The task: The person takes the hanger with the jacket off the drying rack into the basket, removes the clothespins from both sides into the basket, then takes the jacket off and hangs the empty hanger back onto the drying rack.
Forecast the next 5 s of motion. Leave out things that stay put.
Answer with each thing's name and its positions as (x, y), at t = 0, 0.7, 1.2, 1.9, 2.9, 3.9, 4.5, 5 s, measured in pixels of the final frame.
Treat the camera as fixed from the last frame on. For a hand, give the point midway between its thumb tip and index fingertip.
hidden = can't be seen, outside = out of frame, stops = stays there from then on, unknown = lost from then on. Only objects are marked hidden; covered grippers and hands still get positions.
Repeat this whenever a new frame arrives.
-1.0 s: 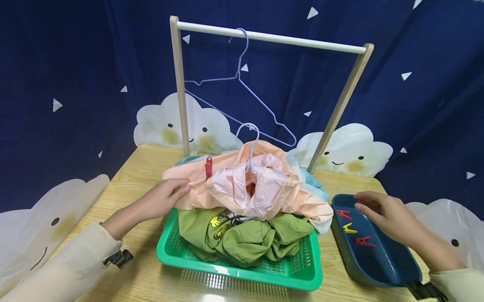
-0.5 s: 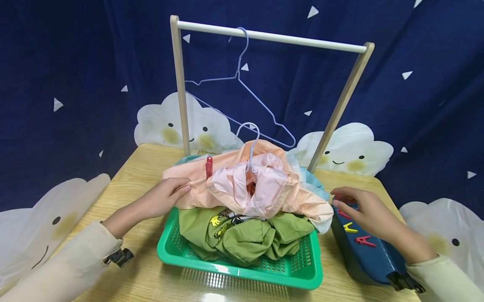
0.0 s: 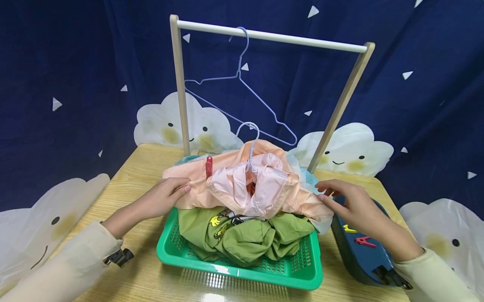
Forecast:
red clothespin: (209, 167) (209, 167) (209, 167) (209, 167) (210, 166) (209, 163) (229, 178) (247, 179)
right hand: (318, 192) (287, 189) (255, 188) (220, 178) (210, 163) (211, 162) (232, 177) (249, 177)

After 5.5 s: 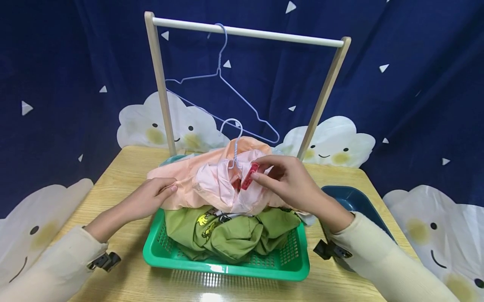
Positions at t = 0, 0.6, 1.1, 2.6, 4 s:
red clothespin: (250, 177) (272, 177) (293, 181) (339, 201) (346, 233)
right hand: (254, 172) (278, 173) (300, 176) (343, 196) (349, 230)

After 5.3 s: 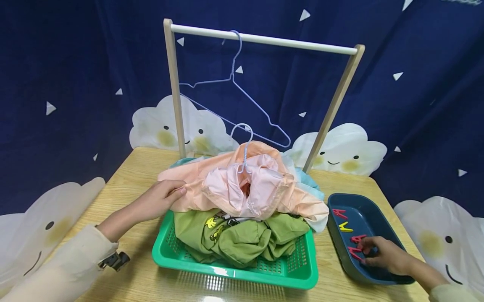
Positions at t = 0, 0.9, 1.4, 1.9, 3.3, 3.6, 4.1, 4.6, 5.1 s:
pale lavender wire hanger: (244, 166) (244, 166) (244, 166) (244, 166) (247, 161) (249, 161) (250, 161) (249, 156) (256, 156)
right hand: (362, 255) (349, 217) (323, 199) (302, 194) (297, 199) (297, 202) (297, 200) (288, 173) (277, 167)

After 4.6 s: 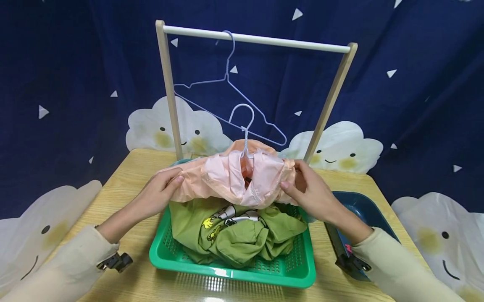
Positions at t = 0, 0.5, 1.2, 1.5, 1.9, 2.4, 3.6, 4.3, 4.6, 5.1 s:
pink, peach and blue jacket: (239, 177) (239, 176) (245, 166) (246, 165) (245, 159) (239, 164) (247, 182) stops
pale lavender wire hanger: (245, 156) (252, 156) (235, 149) (232, 147) (224, 141) (227, 141) (243, 164) (246, 168) stops
left hand: (183, 182) (186, 181) (173, 172) (171, 172) (163, 168) (170, 166) (183, 177) (182, 177) (183, 178) (192, 163)
right hand: (284, 172) (273, 167) (314, 166) (317, 164) (329, 163) (292, 182) (263, 223) (291, 178) (290, 188) (292, 187)

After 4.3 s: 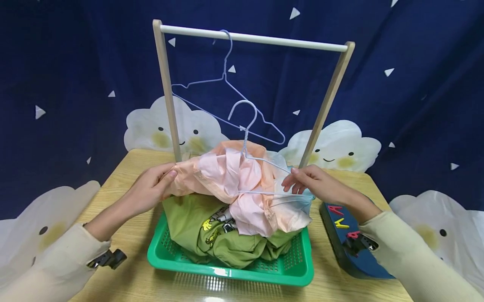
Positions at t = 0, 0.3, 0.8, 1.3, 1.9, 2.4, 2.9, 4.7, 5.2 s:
pale lavender wire hanger: (244, 167) (247, 170) (247, 167) (233, 170) (246, 164) (272, 152) (278, 141) (285, 170) (290, 161)
left hand: (180, 177) (181, 177) (190, 163) (216, 161) (183, 156) (152, 144) (205, 164) unknown
right hand: (289, 177) (288, 187) (290, 186) (279, 192) (290, 189) (312, 180) (315, 174) (320, 196) (324, 190)

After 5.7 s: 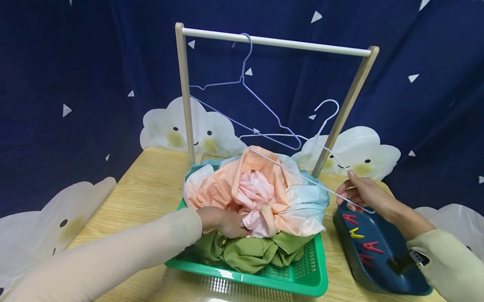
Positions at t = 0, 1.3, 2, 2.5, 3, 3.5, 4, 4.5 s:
pale lavender wire hanger: (310, 155) (326, 102) (313, 108) (313, 108) (316, 109) stops
left hand: (255, 226) (253, 206) (249, 204) (244, 200) (235, 182) (223, 166) (227, 164) (221, 172)
right hand: (344, 183) (358, 135) (345, 135) (345, 138) (360, 150) (339, 169) (317, 178) (309, 184)

